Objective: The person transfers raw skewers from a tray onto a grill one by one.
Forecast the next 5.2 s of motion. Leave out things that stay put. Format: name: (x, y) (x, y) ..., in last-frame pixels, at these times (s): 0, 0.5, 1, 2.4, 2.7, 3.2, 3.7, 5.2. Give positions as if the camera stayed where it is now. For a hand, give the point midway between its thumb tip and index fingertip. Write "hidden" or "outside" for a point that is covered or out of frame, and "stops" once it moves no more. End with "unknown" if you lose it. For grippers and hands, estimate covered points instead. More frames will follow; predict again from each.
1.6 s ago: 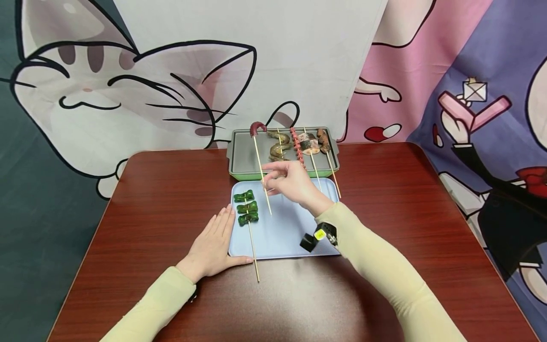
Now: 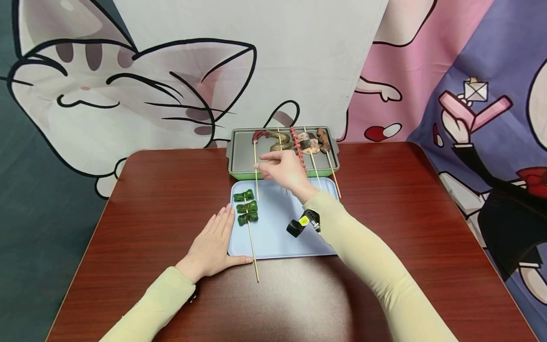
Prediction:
green pepper skewer: (249, 219) (249, 219) (249, 219) (248, 219) (248, 218) (249, 217) (244, 213) (242, 139)
right hand: (256, 162) (260, 171) (259, 208) (250, 243) (250, 243) (252, 243) (249, 243) (242, 163)

